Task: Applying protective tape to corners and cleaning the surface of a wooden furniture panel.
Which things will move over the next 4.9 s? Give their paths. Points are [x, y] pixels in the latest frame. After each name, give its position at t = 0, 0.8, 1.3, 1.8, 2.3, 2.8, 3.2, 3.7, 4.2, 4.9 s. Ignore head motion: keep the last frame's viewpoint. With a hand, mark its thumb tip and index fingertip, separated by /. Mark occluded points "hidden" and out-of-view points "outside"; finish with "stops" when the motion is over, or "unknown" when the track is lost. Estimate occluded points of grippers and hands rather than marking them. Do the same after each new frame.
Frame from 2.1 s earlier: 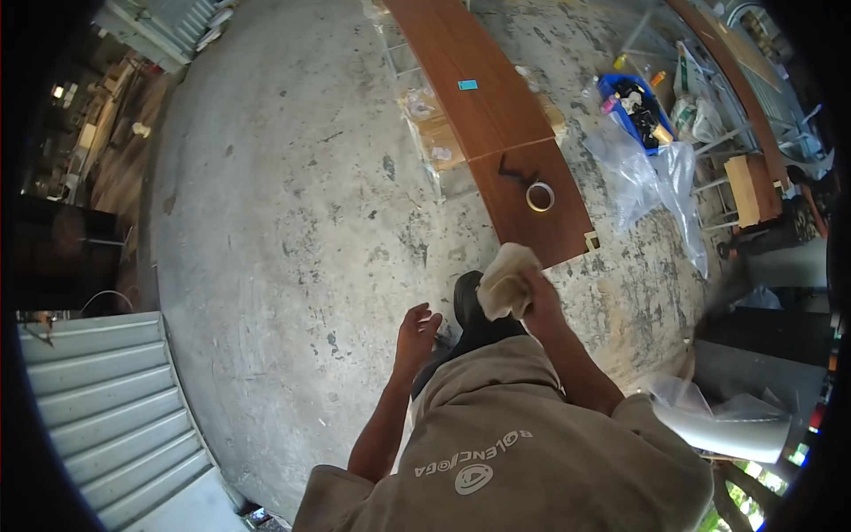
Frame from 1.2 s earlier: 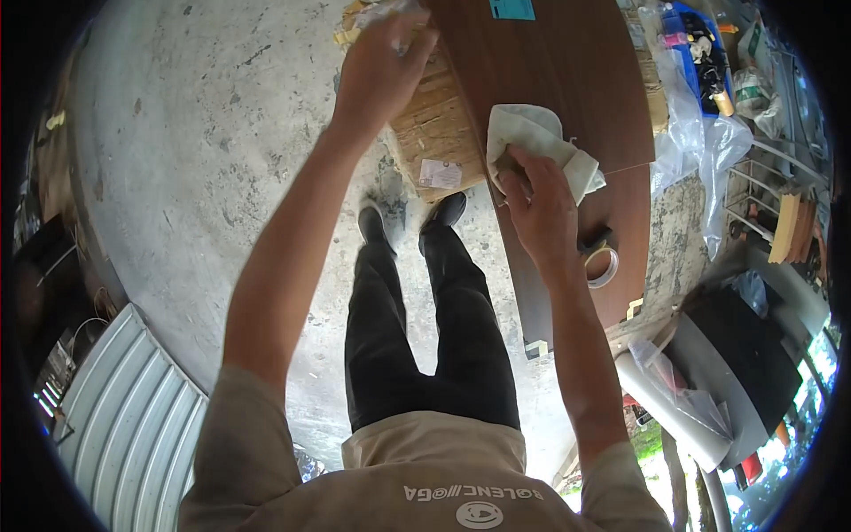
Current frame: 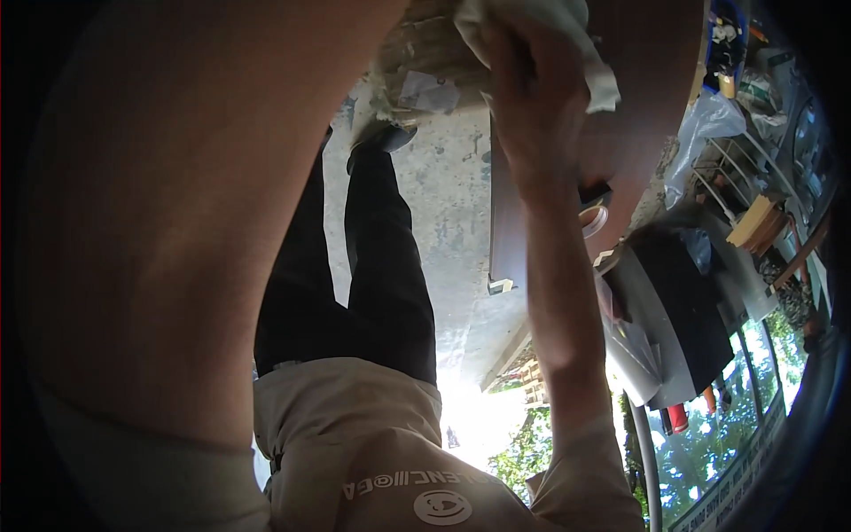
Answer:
white cleaning cloth: [552, 40] [518, 65] [548, 67] [520, 75] [440, 116] outside outside outside outside outside
right hand: [495, 33]/[505, 22] [491, 75]/[496, 71] [534, 88]/[574, 91] [489, 36]/[567, 70] [419, 20]/[398, 63] outside/[263, 4] [460, 10]/[449, 11] [467, 1]/outside [465, 24]/[454, 15] [479, 32]/[469, 19]

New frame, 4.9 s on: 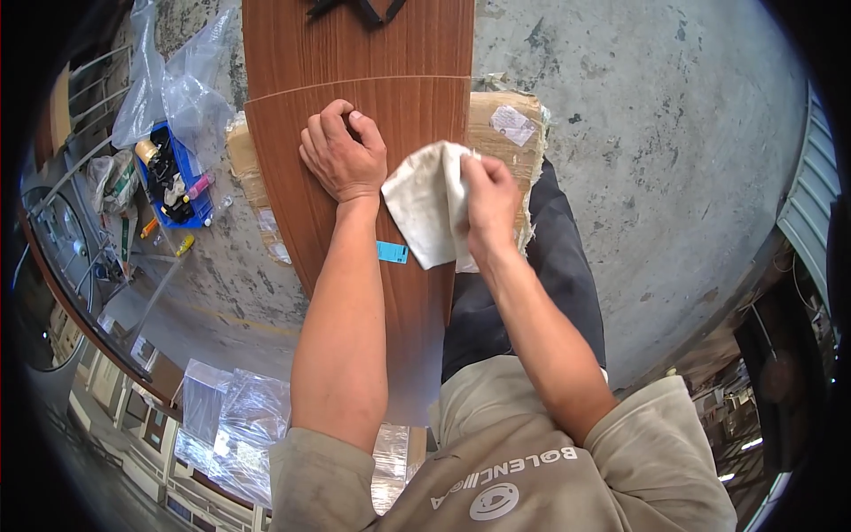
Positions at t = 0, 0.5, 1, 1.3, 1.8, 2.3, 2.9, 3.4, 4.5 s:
white cleaning cloth: [429, 202] [433, 188] [439, 154] [436, 163] [439, 151] [436, 152] [439, 151] [435, 136] [530, 205]
right hand: [465, 159]/[464, 161] [468, 138]/[468, 140] [475, 88]/[474, 97] [469, 104]/[472, 109] [474, 93]/[471, 99] [472, 96]/[469, 102] [462, 102]/[470, 73] [463, 77]/[469, 80] [551, 147]/[541, 121]

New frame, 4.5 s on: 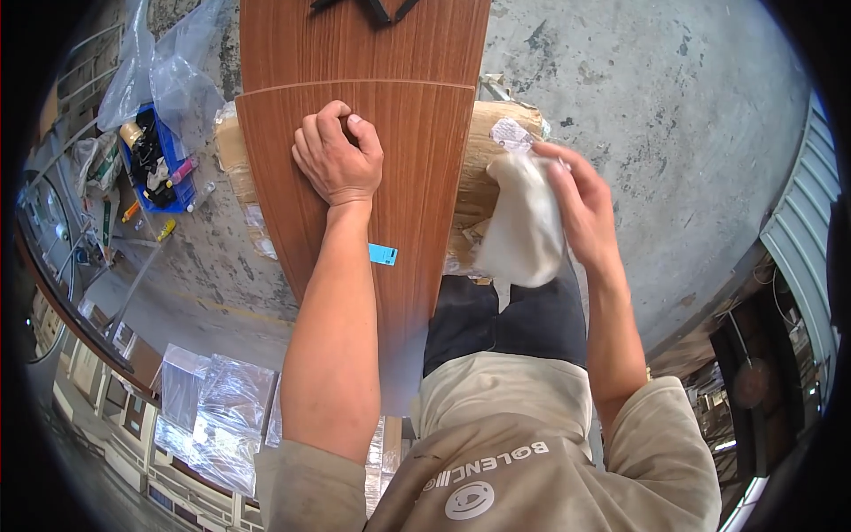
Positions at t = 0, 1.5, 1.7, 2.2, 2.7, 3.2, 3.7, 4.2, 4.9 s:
white cleaning cloth: [523, 219] [479, 150] [477, 157] [460, 197] [463, 200] [461, 213] [459, 184] [468, 163] [445, 252]
right hand: [549, 165]/[540, 137] [468, 117]/[469, 99] [471, 107]/[477, 95] [459, 185]/[464, 172] [458, 176]/[469, 171] [461, 169]/[468, 167] [466, 135]/[473, 132] [479, 100]/[490, 97] [448, 222]/[455, 217]

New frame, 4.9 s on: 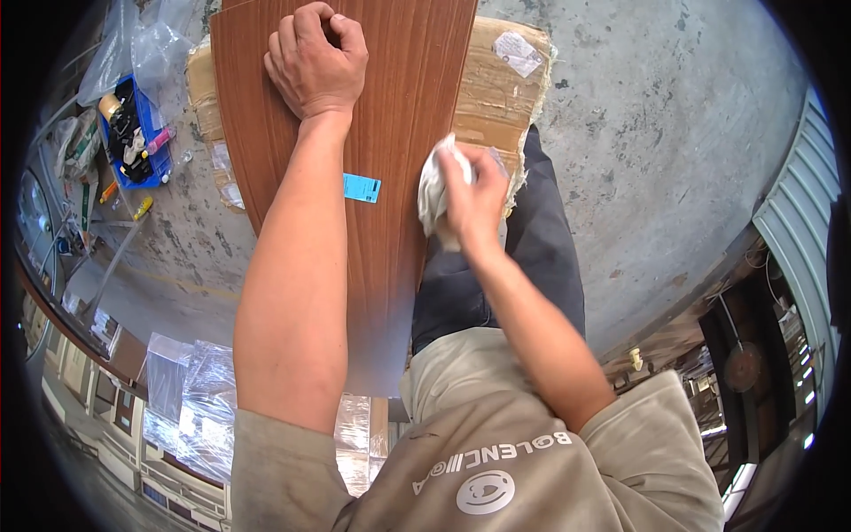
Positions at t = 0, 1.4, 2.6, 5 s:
white cleaning cloth: [439, 189] [426, 214] [437, 149] [422, 260]
right hand: [443, 151]/[450, 149] [437, 165]/[438, 162] [455, 92]/[455, 88] [427, 228]/[432, 222]

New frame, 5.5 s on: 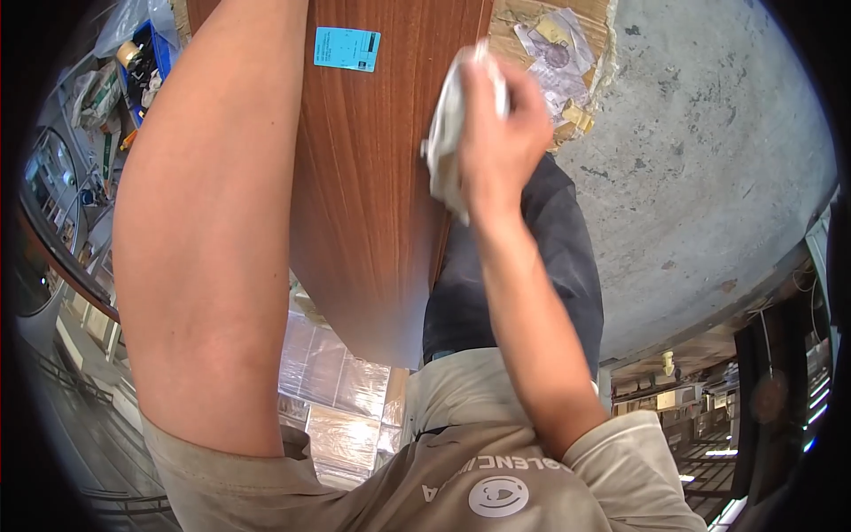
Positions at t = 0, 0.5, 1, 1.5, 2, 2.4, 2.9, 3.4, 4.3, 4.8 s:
white cleaning cloth: [455, 128] [510, 278] [572, 240] [650, 227] [511, 185] [505, 139] [492, 130] [480, 119] [471, 150] [474, 164]
right hand: [473, 65]/[483, 67] [553, 264]/[545, 253] [628, 248]/[613, 242] [718, 371]/[687, 366] [234, 79]/[226, 90] [260, 58]/[233, 59] [268, 70]/[238, 64] [284, 86]/[247, 69] [285, 89]/[248, 71] [292, 98]/[258, 71]

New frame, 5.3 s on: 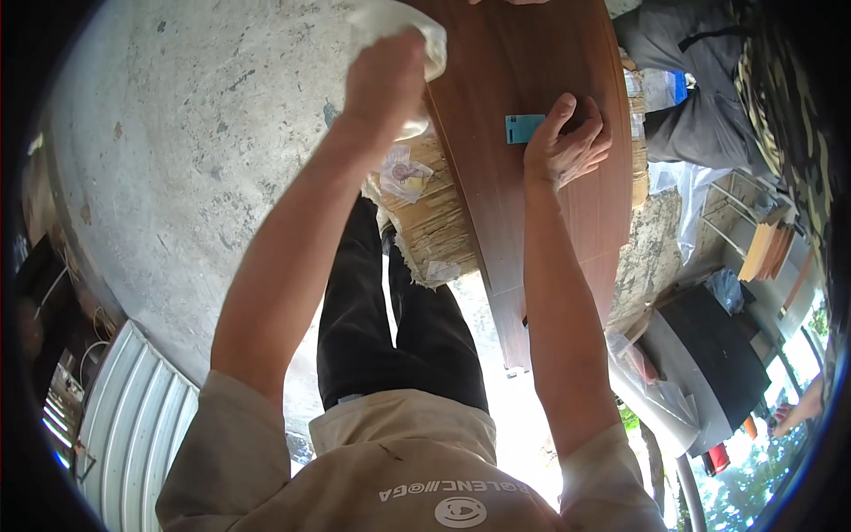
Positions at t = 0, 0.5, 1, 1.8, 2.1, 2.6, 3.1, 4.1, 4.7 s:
white cleaning cloth: [403, 43] [424, 90] outside [393, 11] [391, 7] [402, 17] [404, 28] [309, 99] [334, 93]
left hand: [412, 61]/[411, 54] [440, 123]/[433, 121] outside [394, 30]/[389, 29] [399, 17]/[394, 19] [403, 35]/[397, 33] [412, 56]/[412, 56] [269, 67]/[289, 63] [304, 61]/[335, 55]

